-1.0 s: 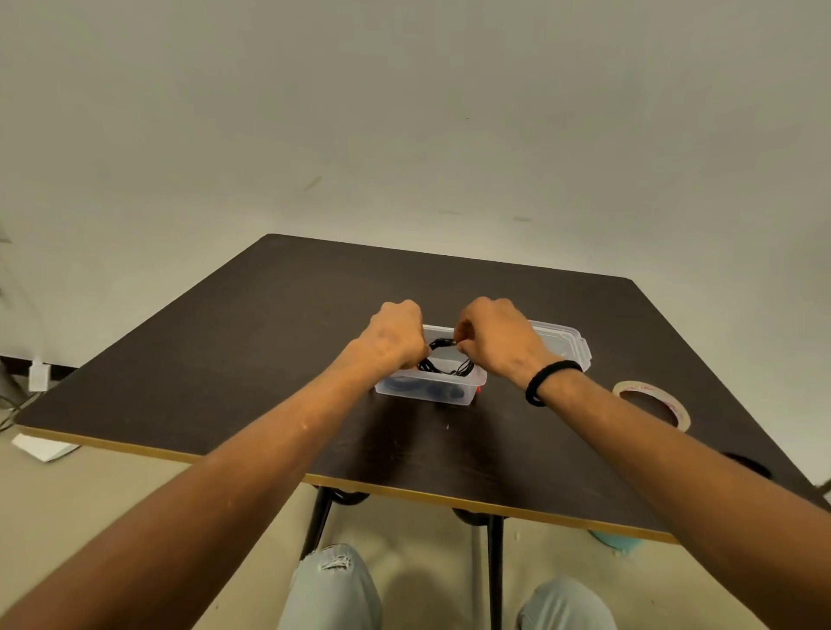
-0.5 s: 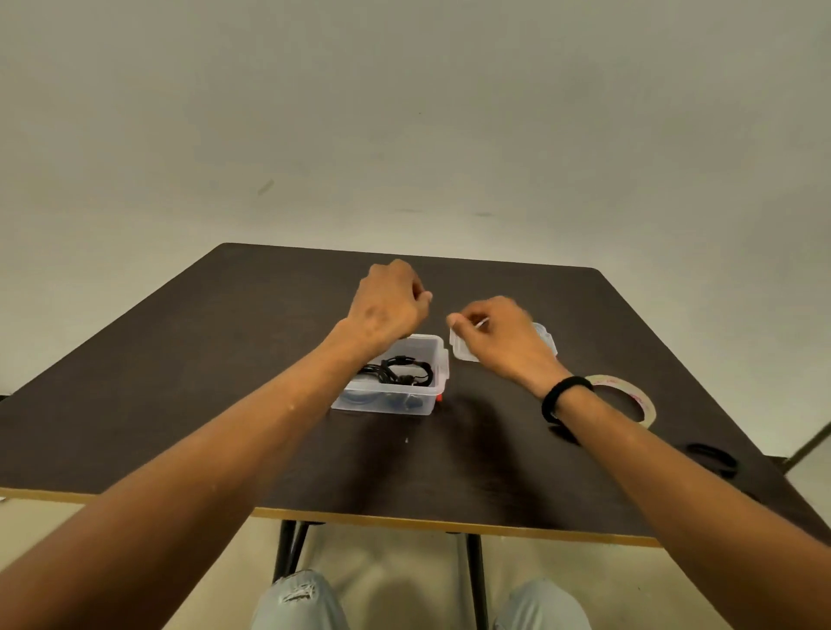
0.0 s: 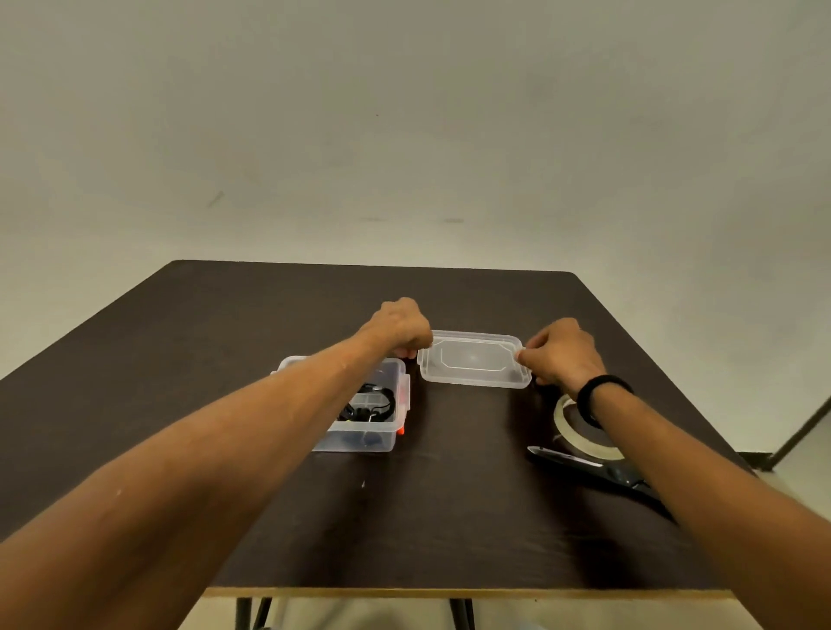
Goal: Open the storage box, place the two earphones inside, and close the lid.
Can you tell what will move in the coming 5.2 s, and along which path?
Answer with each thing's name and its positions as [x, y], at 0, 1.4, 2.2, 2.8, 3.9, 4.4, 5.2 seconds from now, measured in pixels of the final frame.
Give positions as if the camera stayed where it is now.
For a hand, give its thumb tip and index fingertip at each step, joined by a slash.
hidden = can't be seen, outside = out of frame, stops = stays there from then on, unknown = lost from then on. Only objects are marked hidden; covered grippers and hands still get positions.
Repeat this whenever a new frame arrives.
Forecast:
clear plastic box with red latches: [353, 413] [353, 413] [353, 413] [353, 413] [348, 419] [358, 361] [392, 282]
clear plastic lid: [474, 359] [322, 390] [325, 398] [329, 395] [336, 393] [351, 328] [392, 261]
left hand: [417, 340]/[414, 346] [277, 366]/[266, 367] [269, 377]/[260, 380] [276, 386]/[263, 390] [273, 378]/[263, 377] [280, 305]/[289, 316] [346, 249]/[347, 259]
right hand: [528, 357]/[528, 363] [399, 375]/[403, 385] [395, 392]/[407, 392] [392, 404]/[410, 399] [403, 398]/[414, 395] [430, 341]/[427, 351] [432, 261]/[434, 269]

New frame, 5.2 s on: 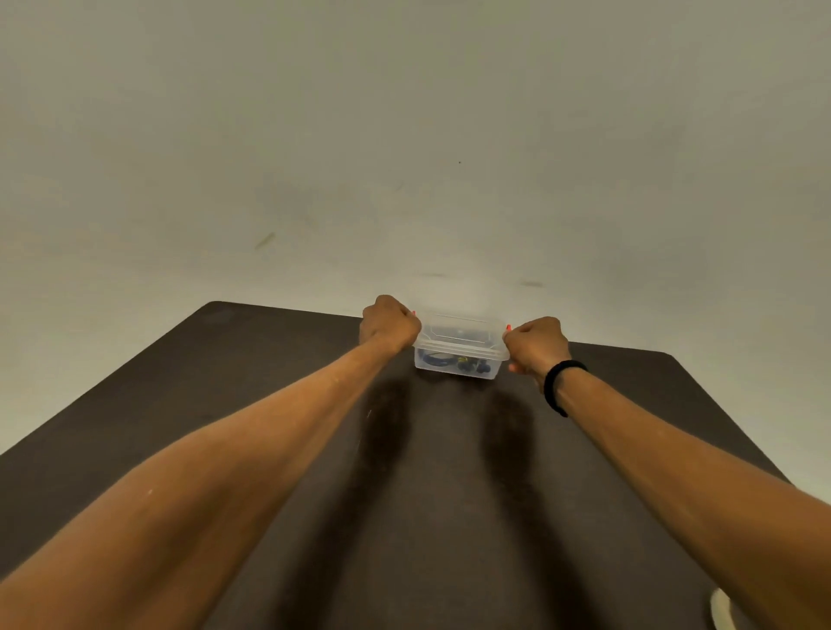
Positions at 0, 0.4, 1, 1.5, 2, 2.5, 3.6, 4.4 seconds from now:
roll of masking tape: [727, 613] [727, 613] [727, 613] [727, 613] [742, 611] [764, 579] [762, 624] [762, 624]
left hand: [408, 314]/[407, 324] [414, 310]/[402, 308] [420, 492]/[414, 461] outside [727, 597]/[697, 594] [659, 579]/[680, 564] outside [708, 561]/[706, 539]
right hand: [510, 336]/[510, 345] [508, 324]/[515, 343] [669, 506]/[677, 487] outside outside outside outside outside

